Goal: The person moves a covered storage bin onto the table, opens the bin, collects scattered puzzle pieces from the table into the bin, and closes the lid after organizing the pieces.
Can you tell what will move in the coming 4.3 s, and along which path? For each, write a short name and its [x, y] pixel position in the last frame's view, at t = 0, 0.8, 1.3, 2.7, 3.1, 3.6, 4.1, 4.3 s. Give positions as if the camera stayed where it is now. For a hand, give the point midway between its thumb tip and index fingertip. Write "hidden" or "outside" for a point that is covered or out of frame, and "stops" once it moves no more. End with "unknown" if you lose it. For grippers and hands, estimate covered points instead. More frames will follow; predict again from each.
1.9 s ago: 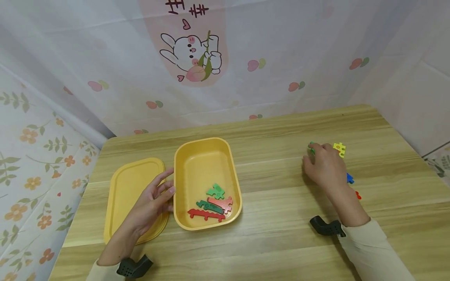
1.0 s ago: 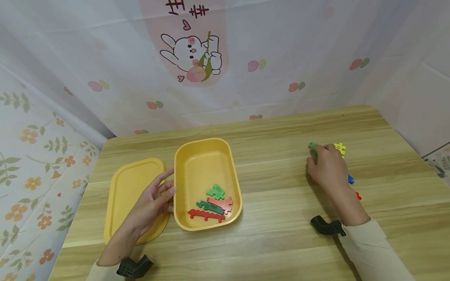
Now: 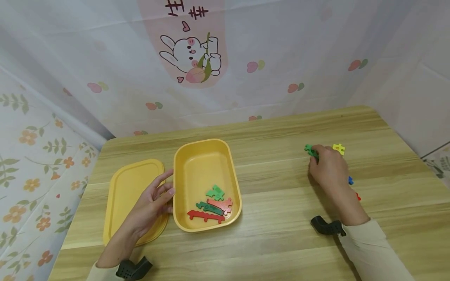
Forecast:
long green puzzle piece: [312, 152] [309, 154] [307, 152] [294, 152] [290, 153] [283, 154] [275, 157] [276, 157]
right hand: [316, 153] [314, 153] [313, 150] [297, 154] [293, 153] [285, 154] [278, 156] [278, 156]

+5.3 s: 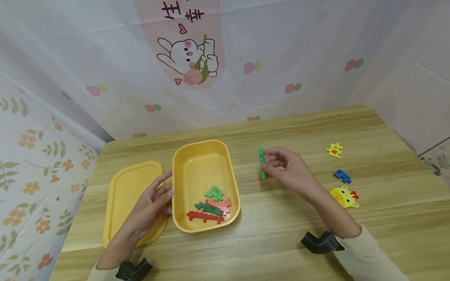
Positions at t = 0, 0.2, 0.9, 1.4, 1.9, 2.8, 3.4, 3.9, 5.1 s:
long green puzzle piece: [262, 162] [261, 162] [252, 167] [248, 170] [243, 173] [234, 176] [228, 181] [225, 177] [221, 206]
right hand: [265, 161] [264, 162] [254, 166] [250, 169] [245, 173] [237, 180] [230, 185] [229, 181] [240, 170]

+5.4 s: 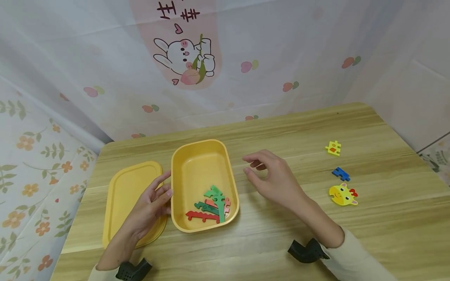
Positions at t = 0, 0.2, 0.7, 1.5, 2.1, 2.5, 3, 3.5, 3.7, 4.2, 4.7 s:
right hand: [246, 166] [249, 164] [265, 155] [285, 144] [288, 145] [291, 144] [300, 145] [312, 147] [315, 147] [319, 150] [326, 149]

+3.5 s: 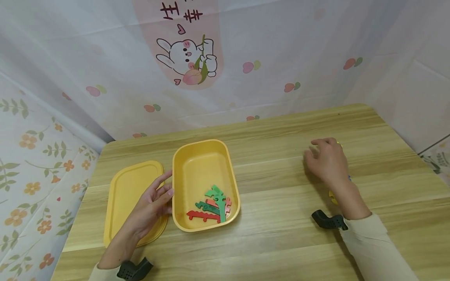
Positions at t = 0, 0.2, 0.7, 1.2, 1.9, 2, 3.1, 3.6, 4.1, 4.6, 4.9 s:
small yellow puzzle piece with orange spot: [340, 144] [340, 144] [340, 144] [340, 144] [329, 151] [329, 151] [334, 146] [323, 141] [303, 136] [283, 139] [275, 141]
right hand: [313, 148] [316, 148] [320, 151] [327, 150] [331, 150] [329, 151] [334, 144] [320, 137] [301, 133] [285, 136] [278, 137]

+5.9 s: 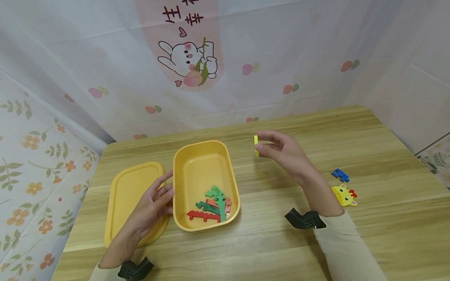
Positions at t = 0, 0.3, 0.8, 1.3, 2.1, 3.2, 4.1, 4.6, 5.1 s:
small yellow puzzle piece with orange spot: [256, 145] [252, 147] [246, 149] [237, 153] [227, 159] [222, 169] [215, 171] stops
right hand: [259, 142] [254, 142] [247, 145] [238, 150] [228, 158] [220, 172] [220, 173] [222, 172] [247, 171]

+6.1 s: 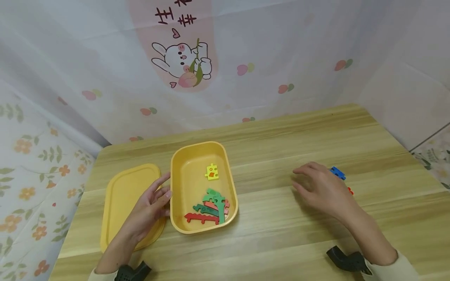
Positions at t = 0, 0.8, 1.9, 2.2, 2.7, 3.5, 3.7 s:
yellow giraffe head puzzle piece: [350, 191] [350, 191] [331, 194] [329, 187] [319, 181] [299, 166] [292, 158]
right hand: [296, 180] [320, 187] [330, 193] [329, 186] [318, 180] [300, 169] [293, 160]

